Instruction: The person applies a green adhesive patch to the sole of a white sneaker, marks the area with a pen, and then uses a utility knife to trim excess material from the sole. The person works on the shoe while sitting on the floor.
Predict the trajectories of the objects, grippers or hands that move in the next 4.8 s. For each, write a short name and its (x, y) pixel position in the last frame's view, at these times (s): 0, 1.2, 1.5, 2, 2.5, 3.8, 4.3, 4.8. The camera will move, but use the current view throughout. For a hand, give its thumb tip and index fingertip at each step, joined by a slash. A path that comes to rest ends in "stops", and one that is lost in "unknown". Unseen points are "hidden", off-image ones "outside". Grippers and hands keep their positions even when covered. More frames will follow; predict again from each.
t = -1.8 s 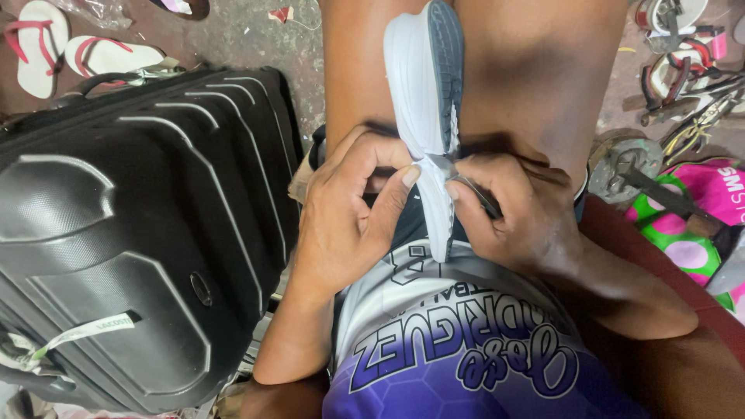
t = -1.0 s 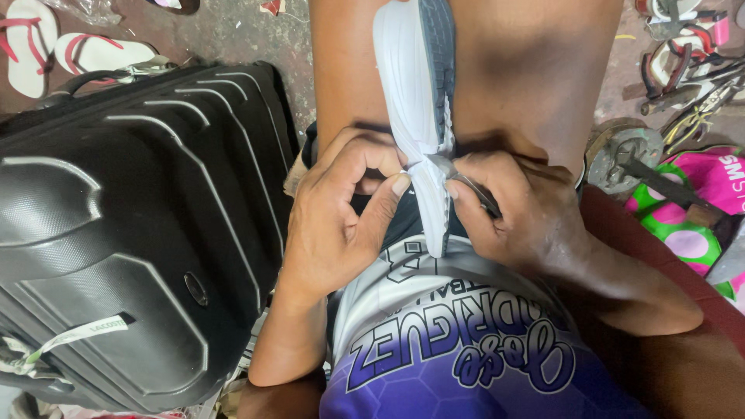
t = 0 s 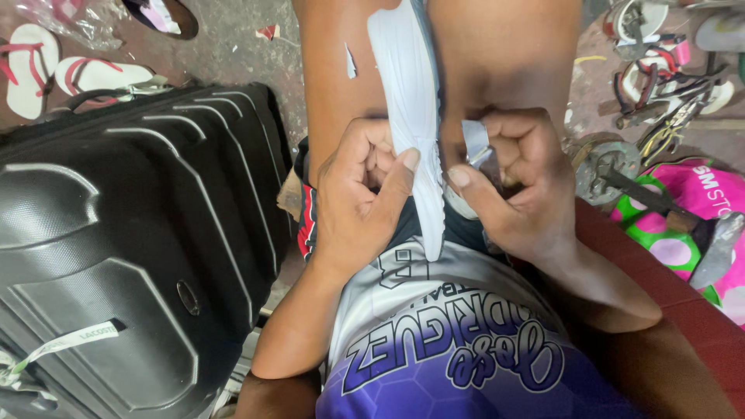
white and gray sneaker sole: (416, 126) (406, 162) (411, 186) (405, 151) (284, 70) (390, 169) (381, 185) (383, 196)
metal utility knife: (482, 157) (486, 153) (491, 178) (659, 26) hidden hidden hidden hidden
lime green patch: hidden hidden hidden hidden outside (702, 48) (445, 189) (391, 208)
left hand: (414, 155)/(406, 143) (390, 163)/(393, 148) (374, 146)/(385, 139) (357, 115)/(389, 81) (261, 88)/(275, 67) (361, 156)/(370, 159) (354, 153)/(372, 152) (362, 167)/(378, 166)
right hand: (459, 171)/(485, 129) (438, 139)/(472, 91) (483, 142)/(477, 111) (676, 29)/(687, 17) (514, 66)/(535, 51) (705, 64)/(713, 60) (449, 219)/(435, 167) (405, 211)/(395, 192)

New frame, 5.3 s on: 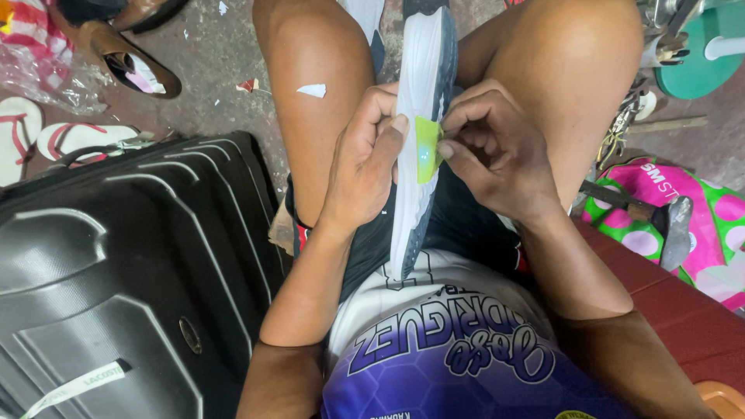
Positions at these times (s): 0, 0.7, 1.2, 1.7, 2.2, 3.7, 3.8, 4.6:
white and gray sneaker sole: (421, 142) (423, 141) (423, 146) (418, 145) (419, 145) (430, 155) (429, 155) (420, 149)
lime green patch: (427, 148) (427, 155) (427, 153) (424, 162) (424, 159) (436, 168) (434, 168) (418, 160)
left hand: (400, 123)/(411, 116) (411, 129)/(416, 123) (407, 129)/(415, 127) (396, 135)/(411, 134) (395, 138)/(406, 140) (409, 145)/(421, 145) (407, 145)/(419, 144) (392, 141)/(406, 142)
right hand: (443, 145)/(452, 127) (438, 153)/(454, 130) (431, 144)/(448, 128) (438, 172)/(447, 131) (420, 172)/(444, 137) (447, 162)/(457, 146) (447, 162)/(453, 147) (423, 158)/(438, 136)

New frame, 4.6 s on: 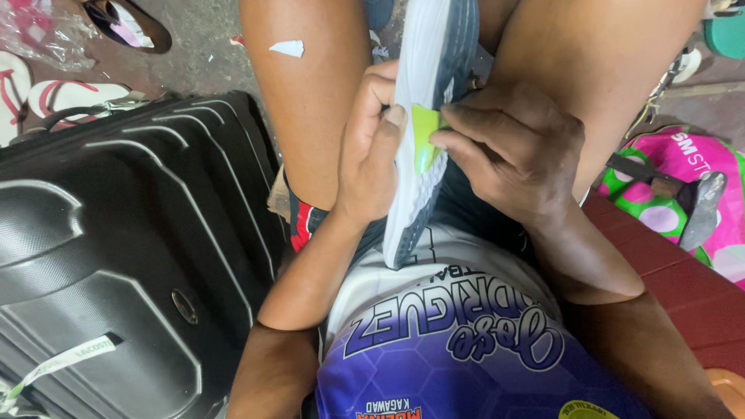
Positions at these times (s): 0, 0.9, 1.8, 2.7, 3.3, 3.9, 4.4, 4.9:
white and gray sneaker sole: (427, 122) (432, 133) (431, 129) (433, 126) (418, 138) (431, 134) (424, 133) (415, 136)
lime green patch: (425, 135) (422, 135) (423, 138) (427, 137) (406, 150) (434, 159) (424, 161) (418, 169)
left hand: (396, 112)/(412, 115) (389, 101)/(410, 107) (397, 106)/(415, 112) (401, 110)/(421, 116) (380, 112)/(401, 122) (435, 156)/(422, 118) (447, 150)/(422, 125) (416, 153)/(407, 128)
right hand: (430, 133)/(448, 108) (431, 121)/(460, 114) (446, 130)/(458, 123) (440, 134)/(464, 123) (423, 141)/(436, 128) (444, 144)/(431, 43) (445, 154)/(422, 54) (431, 158)/(409, 55)

